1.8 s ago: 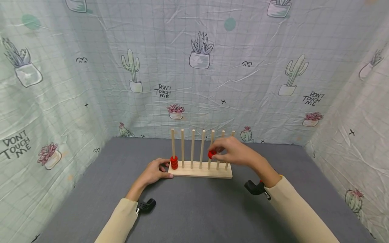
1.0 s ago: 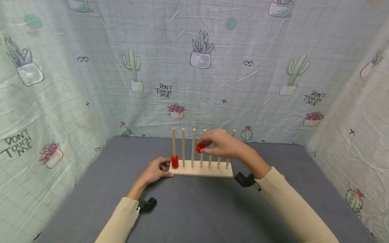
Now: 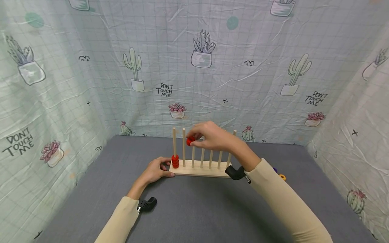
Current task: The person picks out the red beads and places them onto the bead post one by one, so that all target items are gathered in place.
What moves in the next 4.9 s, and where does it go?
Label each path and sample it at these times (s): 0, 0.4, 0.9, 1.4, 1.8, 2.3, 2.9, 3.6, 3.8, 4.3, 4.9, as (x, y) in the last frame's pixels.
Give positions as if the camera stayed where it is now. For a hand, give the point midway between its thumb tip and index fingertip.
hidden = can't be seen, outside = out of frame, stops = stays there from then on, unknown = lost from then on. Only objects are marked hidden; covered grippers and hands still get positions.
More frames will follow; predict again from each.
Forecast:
red bead: (190, 141) (187, 137) (182, 134) (179, 132) (177, 129) (176, 127) (176, 124) (174, 126) stops
right hand: (187, 143) (184, 139) (179, 135) (176, 134) (174, 131) (173, 129) stops

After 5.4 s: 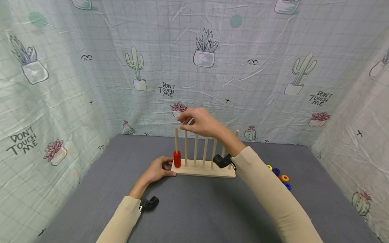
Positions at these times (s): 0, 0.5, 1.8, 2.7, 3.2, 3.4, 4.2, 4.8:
right hand: (178, 126) (183, 130) (205, 159) (225, 165) (240, 169) (245, 171) (264, 178) (264, 181)

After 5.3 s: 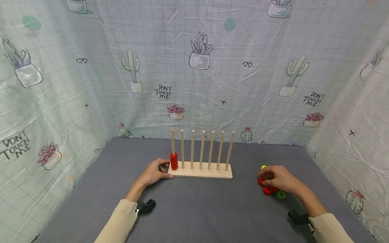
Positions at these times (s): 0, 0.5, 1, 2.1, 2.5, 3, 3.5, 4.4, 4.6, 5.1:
red bead: (262, 182) (261, 180) (259, 176) (249, 167) (245, 167) (239, 164) (233, 160) (221, 152) (218, 149) (210, 147)
right hand: (260, 182) (260, 181) (258, 177) (247, 168) (244, 168) (237, 167) (231, 162) (219, 155) (215, 152) (207, 150)

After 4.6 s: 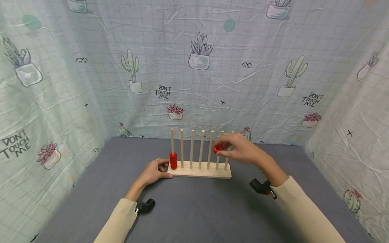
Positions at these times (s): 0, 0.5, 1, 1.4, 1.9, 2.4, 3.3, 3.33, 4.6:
red bead: (217, 149) (210, 146) (203, 144) (198, 140) (192, 135) (188, 131) (176, 127) (176, 127) (171, 127)
right hand: (214, 152) (206, 150) (200, 146) (196, 143) (189, 138) (184, 134) (172, 130) (172, 130) (167, 128)

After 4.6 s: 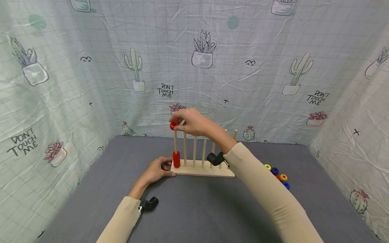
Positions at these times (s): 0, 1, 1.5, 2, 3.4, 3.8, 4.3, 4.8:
red bead: (174, 126) (175, 127) (175, 127) (175, 127) (176, 150) stops
right hand: (170, 127) (172, 127) (172, 127) (172, 127) (183, 130) (191, 140) (202, 153) (211, 163)

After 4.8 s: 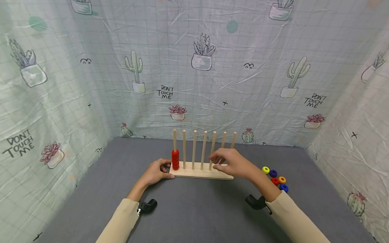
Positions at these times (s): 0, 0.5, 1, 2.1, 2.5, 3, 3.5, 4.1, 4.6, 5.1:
red bead: hidden hidden (268, 191) (268, 191) (268, 191) (267, 191) (267, 189) (264, 186) (261, 182) (256, 177)
right hand: (210, 165) (220, 168) (232, 171) (259, 185) (264, 190) (265, 193) (264, 191) (262, 187) (258, 183) (254, 179)

